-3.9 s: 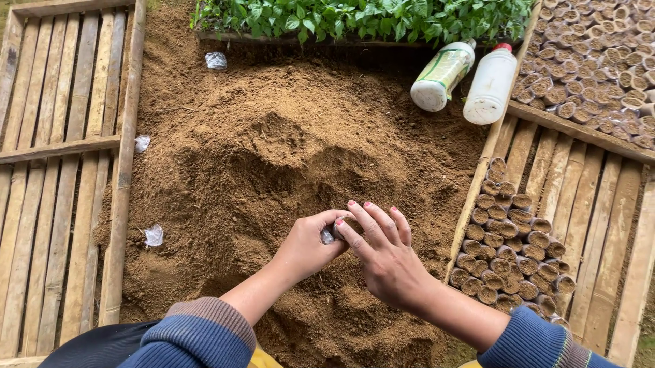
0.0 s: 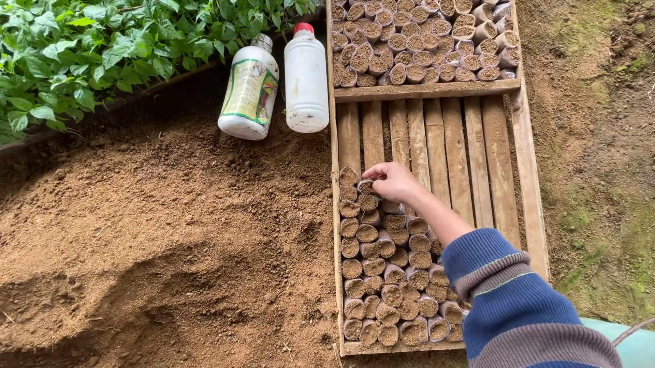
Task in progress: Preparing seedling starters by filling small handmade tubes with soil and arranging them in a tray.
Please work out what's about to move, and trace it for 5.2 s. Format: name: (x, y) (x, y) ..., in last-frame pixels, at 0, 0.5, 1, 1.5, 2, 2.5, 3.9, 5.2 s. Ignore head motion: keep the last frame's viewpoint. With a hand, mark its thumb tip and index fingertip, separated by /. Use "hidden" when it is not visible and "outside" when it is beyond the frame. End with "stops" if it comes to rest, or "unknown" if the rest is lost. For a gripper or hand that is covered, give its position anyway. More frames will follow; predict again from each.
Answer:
right hand: (378, 189)/(361, 182) (378, 196)/(364, 193) (260, 338)/(258, 338) outside outside outside outside outside

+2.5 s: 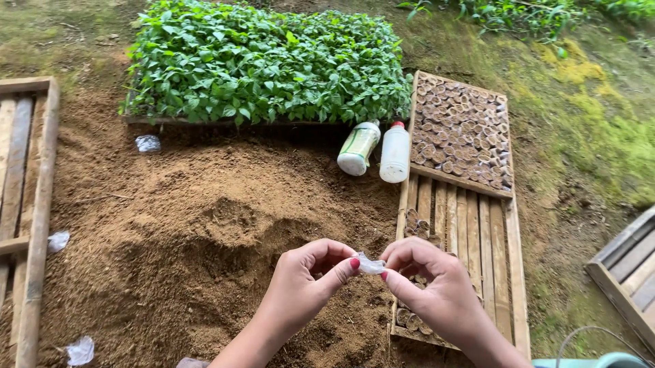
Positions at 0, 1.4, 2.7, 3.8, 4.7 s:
small clear plastic tube sleeve: (369, 266) (370, 258) (362, 266) (360, 275) (298, 272)
left hand: (358, 266)/(361, 261) (364, 268)/(362, 270) (355, 273)/(348, 271) (356, 276)/(350, 277) (290, 286)/(295, 276)
right hand: (381, 274)/(386, 277) (395, 267)/(398, 252) (369, 277)/(374, 271) (369, 282)/(369, 283) (315, 283)/(310, 274)

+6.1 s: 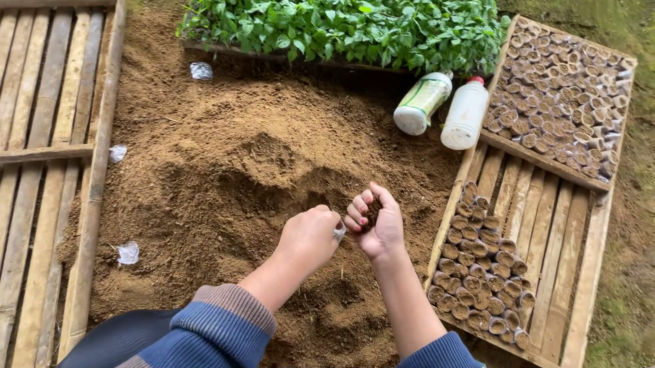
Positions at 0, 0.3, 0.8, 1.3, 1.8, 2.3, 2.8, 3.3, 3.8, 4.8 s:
small clear plastic tube sleeve: (339, 233) (346, 236) (351, 236) (342, 235) (340, 234) (345, 228) (338, 218) (341, 216) (335, 219) (335, 232)
left hand: (330, 236)/(335, 235) (337, 238)/(340, 237) (344, 241)/(348, 233) (339, 238)/(343, 239) (336, 239)/(342, 239) (336, 231)/(342, 235) (330, 224)/(336, 229) (327, 225)/(333, 227) (322, 227)/(332, 227) (327, 244)/(335, 237)
right hand: (372, 183)/(372, 203) (384, 181)/(381, 207) (390, 180)/(383, 204) (382, 181)/(375, 208) (378, 183)/(368, 208) (372, 182)/(367, 198) (334, 235)/(338, 228) (344, 216)/(350, 221) (354, 223)/(353, 219) (375, 173)/(376, 200)

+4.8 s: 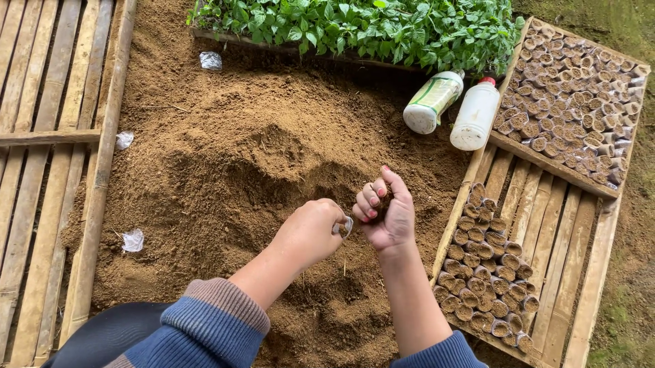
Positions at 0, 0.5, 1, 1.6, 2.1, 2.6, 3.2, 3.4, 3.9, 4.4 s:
left hand: (334, 239)/(343, 233) (337, 240)/(347, 235) (337, 241)/(347, 230) (339, 238)/(349, 226) (338, 238)/(348, 222) (338, 232)/(348, 216) (344, 226)/(354, 209) (341, 224)/(354, 202) (345, 244)/(360, 218) (346, 236)/(355, 219)
right hand: (386, 169)/(386, 196) (377, 172)/(376, 201) (372, 172)/(370, 204) (373, 172)/(370, 203) (376, 168)/(371, 193) (354, 198)/(354, 196) (345, 219)/(350, 207) (353, 224)/(352, 216) (358, 226)/(359, 214) (352, 222)/(356, 214)

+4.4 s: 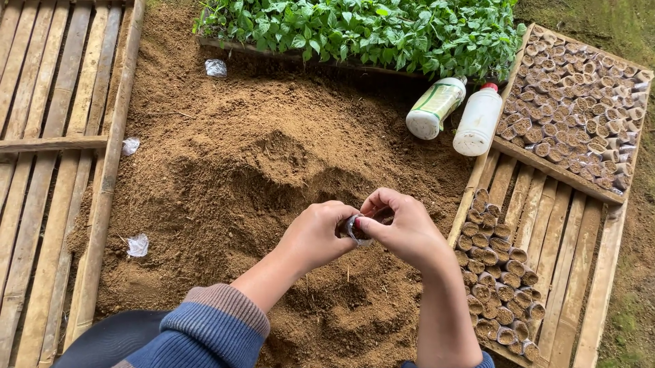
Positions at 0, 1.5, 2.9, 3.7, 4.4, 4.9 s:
right hand: (357, 226)/(360, 219) (360, 220)/(364, 214) (349, 219)/(353, 215) (351, 223)/(355, 219) (342, 204)/(342, 214) (376, 169)/(370, 192)

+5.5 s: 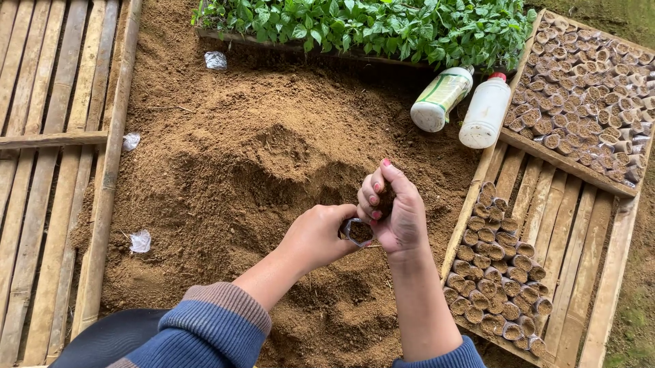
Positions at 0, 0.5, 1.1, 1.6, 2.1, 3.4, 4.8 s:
right hand: (385, 160)/(380, 188) (379, 164)/(376, 194) (373, 165)/(374, 197) (372, 166)/(373, 198) (373, 168)/(376, 200) (372, 185)/(388, 215) (382, 175)/(394, 219)

